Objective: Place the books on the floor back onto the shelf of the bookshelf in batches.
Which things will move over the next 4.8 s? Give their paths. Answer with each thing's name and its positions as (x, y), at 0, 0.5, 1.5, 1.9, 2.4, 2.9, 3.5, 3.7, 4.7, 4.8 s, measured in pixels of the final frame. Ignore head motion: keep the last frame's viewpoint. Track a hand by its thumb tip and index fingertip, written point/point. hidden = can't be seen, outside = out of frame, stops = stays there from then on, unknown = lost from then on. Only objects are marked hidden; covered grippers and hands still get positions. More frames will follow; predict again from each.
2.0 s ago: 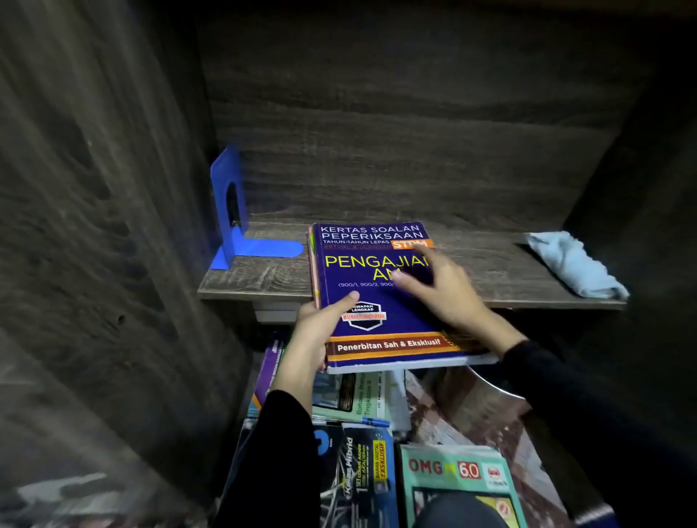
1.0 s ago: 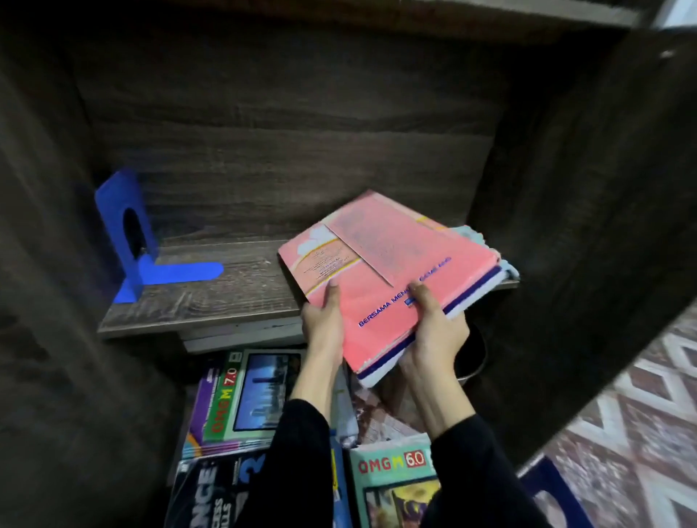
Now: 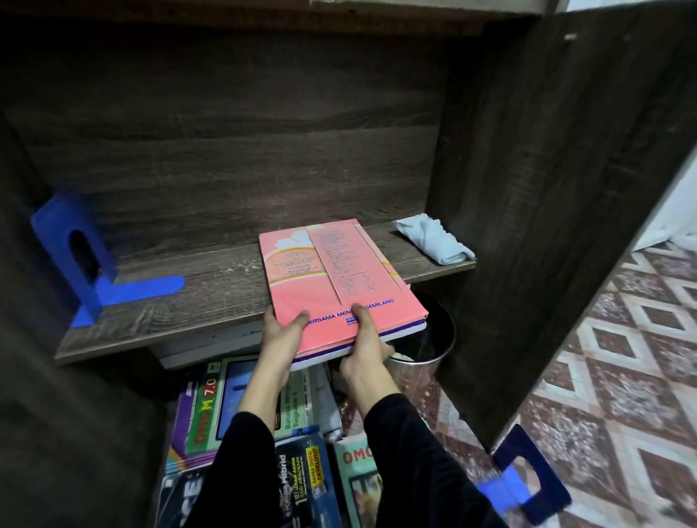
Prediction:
pink hardcover book: (335, 281) (330, 279) (316, 263) (242, 194) (126, 149) (42, 198) (27, 208) (23, 207) outside (5, 191)
dark blue Pengajian Am book: (376, 340) (356, 291) stops
left hand: (307, 314)/(285, 303) (308, 301)/(278, 303) (275, 294)/(272, 305) (186, 265)/(159, 264) (152, 129)/(30, 25) (40, 182)/outside outside outside outside (21, 205)/outside
right hand: (344, 304)/(365, 324) (367, 282)/(406, 290) (347, 267)/(344, 254) (255, 235)/(262, 208) (119, 258)/(144, 225) (88, 298)/(93, 245) (71, 352)/(86, 293) (75, 344)/(87, 286) (153, 291)/(151, 268) (182, 271)/(181, 253)

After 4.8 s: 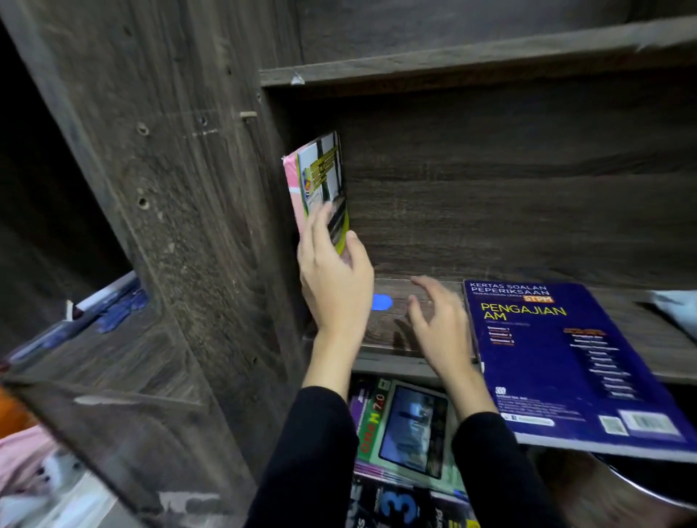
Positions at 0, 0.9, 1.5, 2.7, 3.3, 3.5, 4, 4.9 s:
dark blue Pengajian Am book: (561, 357) (534, 358) (515, 370) (361, 211) (335, 245) (333, 245) (334, 239) (340, 242)
left hand: (346, 232)/(328, 202) (512, 355)/(473, 349) (483, 351)/(469, 359) (398, 176)/(360, 92) (351, 220)/(322, 137) (341, 231)/(315, 143) (325, 223)/(310, 142) (329, 246)/(322, 191)
right hand: (412, 299)/(412, 282) (583, 365)/(637, 359) (574, 363)/(574, 366) (368, 279)/(389, 230) (331, 354)/(344, 283) (331, 355)/(340, 292) (332, 343)/(345, 295) (370, 342)/(369, 312)

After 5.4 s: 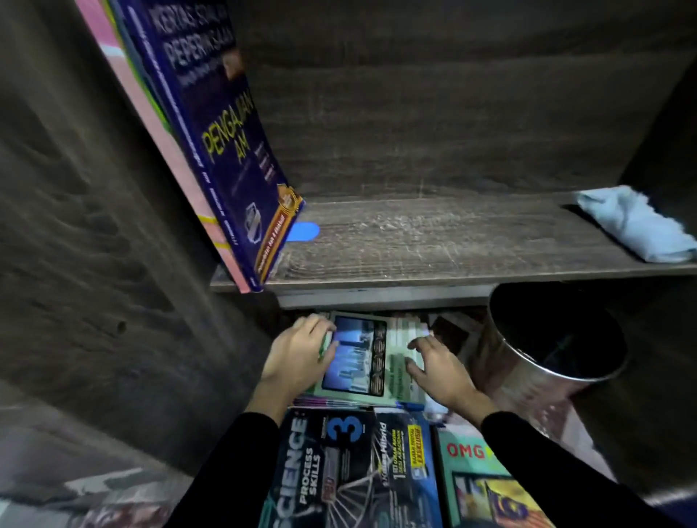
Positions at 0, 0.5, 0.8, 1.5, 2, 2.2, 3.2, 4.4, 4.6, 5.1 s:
green Bahasa Melayu workbook: (357, 357) (357, 357) (360, 356) (360, 353) (360, 358) (364, 368) (532, 419) (498, 297) (518, 291) outside
purple and blue notebook: (294, 357) (294, 357) (297, 351) (297, 349) (297, 347) (299, 352) (329, 335) (433, 223) (443, 224) hidden
left hand: (339, 339)/(335, 332) (310, 411)/(321, 358) (315, 420)/(283, 371) (335, 366)/(324, 383) (355, 373)/(351, 388) (362, 379)/(356, 392) (444, 403)/(429, 369) (467, 305)/(447, 298) (466, 279)/(470, 286) (479, 254)/(533, 272)
right hand: (407, 357)/(411, 347) (406, 387)/(417, 404) (395, 383)/(416, 402) (397, 392)/(418, 388) (388, 396)/(415, 403) (413, 365)/(405, 379) (657, 421)/(655, 387) (570, 388)/(612, 325) (544, 353)/(543, 283) (650, 219)/(678, 207)

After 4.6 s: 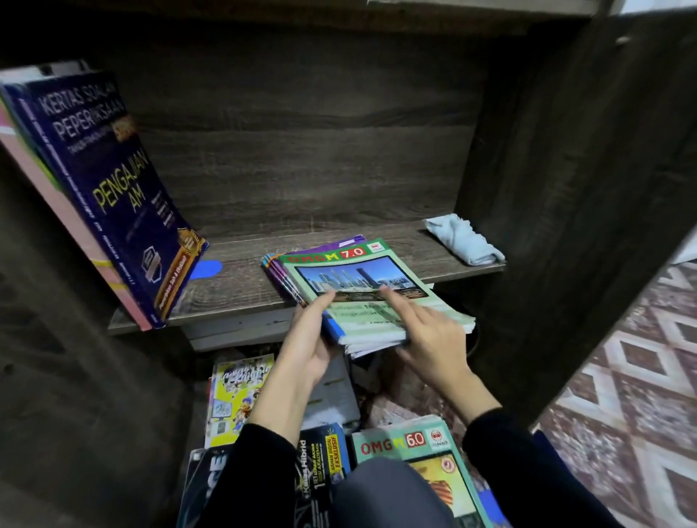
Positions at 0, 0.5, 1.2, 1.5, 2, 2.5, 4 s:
green Bahasa Melayu workbook: (365, 291) (478, 210) (372, 346) stops
purple and blue notebook: hidden (367, 228) (371, 272) (368, 275) (363, 277) (342, 271) (96, 191)
left hand: (335, 289)/(344, 294) (342, 269)/(388, 279) (352, 299)/(351, 307) (344, 295)/(339, 305) (334, 311)/(333, 306) (306, 319)/(310, 318) (81, 191)/(12, 75)
right hand: (393, 335)/(384, 284) (418, 233)/(427, 225) (399, 296)/(406, 310) (449, 287)/(482, 293) (399, 286)/(439, 279) (383, 271)/(387, 245) (132, 291)/(137, 247)

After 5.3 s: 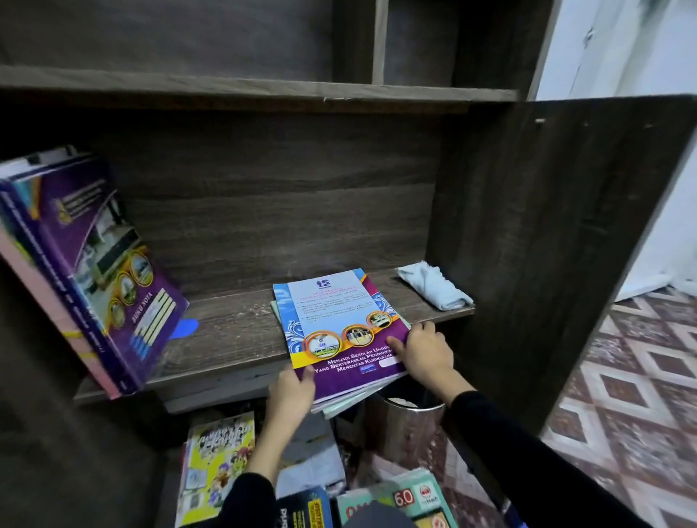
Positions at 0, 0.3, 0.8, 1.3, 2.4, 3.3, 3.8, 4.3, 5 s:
purple and blue notebook: (340, 330) (334, 334) (316, 339) (213, 243) (30, 275) (49, 273) (79, 254) stops
purple and blue notebook: hidden hidden hidden (366, 333) (366, 333) (366, 333) (366, 333) (343, 332) (318, 331)
left hand: (309, 366)/(303, 371) (298, 373)/(296, 372) (258, 369)/(271, 358) (183, 213)/(149, 187) (77, 253)/(11, 160) (50, 249)/(10, 164) (177, 279)/(169, 247) (304, 349)/(286, 369) (264, 348)/(265, 354)
right hand: (388, 334)/(415, 327) (381, 344)/(412, 329) (359, 348)/(357, 329) (272, 299)/(289, 261) (131, 380)/(122, 312) (130, 380)/(145, 336) (277, 310)/(282, 300) (365, 329)/(405, 320) (351, 330)/(349, 312)

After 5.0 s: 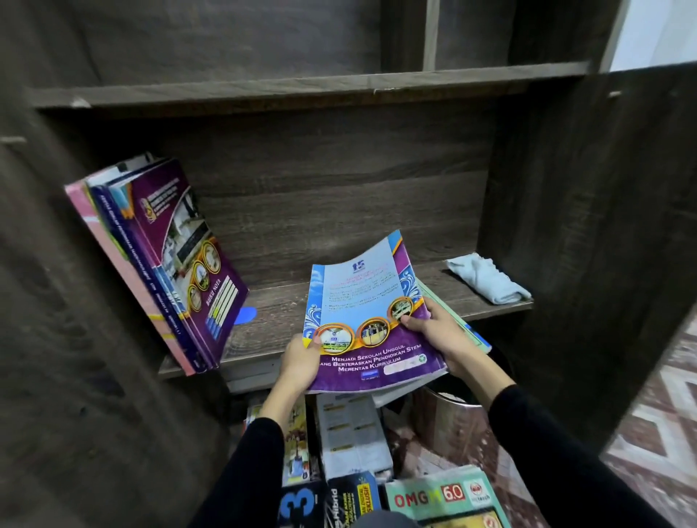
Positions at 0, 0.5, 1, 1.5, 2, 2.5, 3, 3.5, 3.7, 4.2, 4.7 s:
green Bahasa Melayu workbook: (457, 324) (457, 324) (457, 324) (457, 324) (457, 324) (457, 324) (457, 324) (393, 329) (391, 330) (379, 339) (313, 249)
purple and blue notebook: (366, 321) (296, 247) (186, 249) (198, 261) (195, 264) (199, 262) (203, 269) (193, 257) stops
left hand: (315, 335)/(317, 341) (246, 214)/(221, 193) (166, 213)/(105, 128) (175, 271)/(118, 180) (162, 260)/(112, 177) (160, 256)/(116, 180) (187, 258)/(153, 195) (364, 347)/(356, 361) (368, 342)/(371, 354) (344, 357)/(345, 352) (262, 230)/(237, 213)
right hand: (400, 320)/(397, 303) (315, 271)/(322, 242) (187, 308)/(194, 268) (210, 377)/(210, 316) (212, 369)/(214, 314) (208, 362)/(218, 313) (257, 330)/(251, 310) (437, 319)/(466, 312) (437, 329)/(458, 336) (418, 359)/(410, 341) (343, 290)/(345, 264)

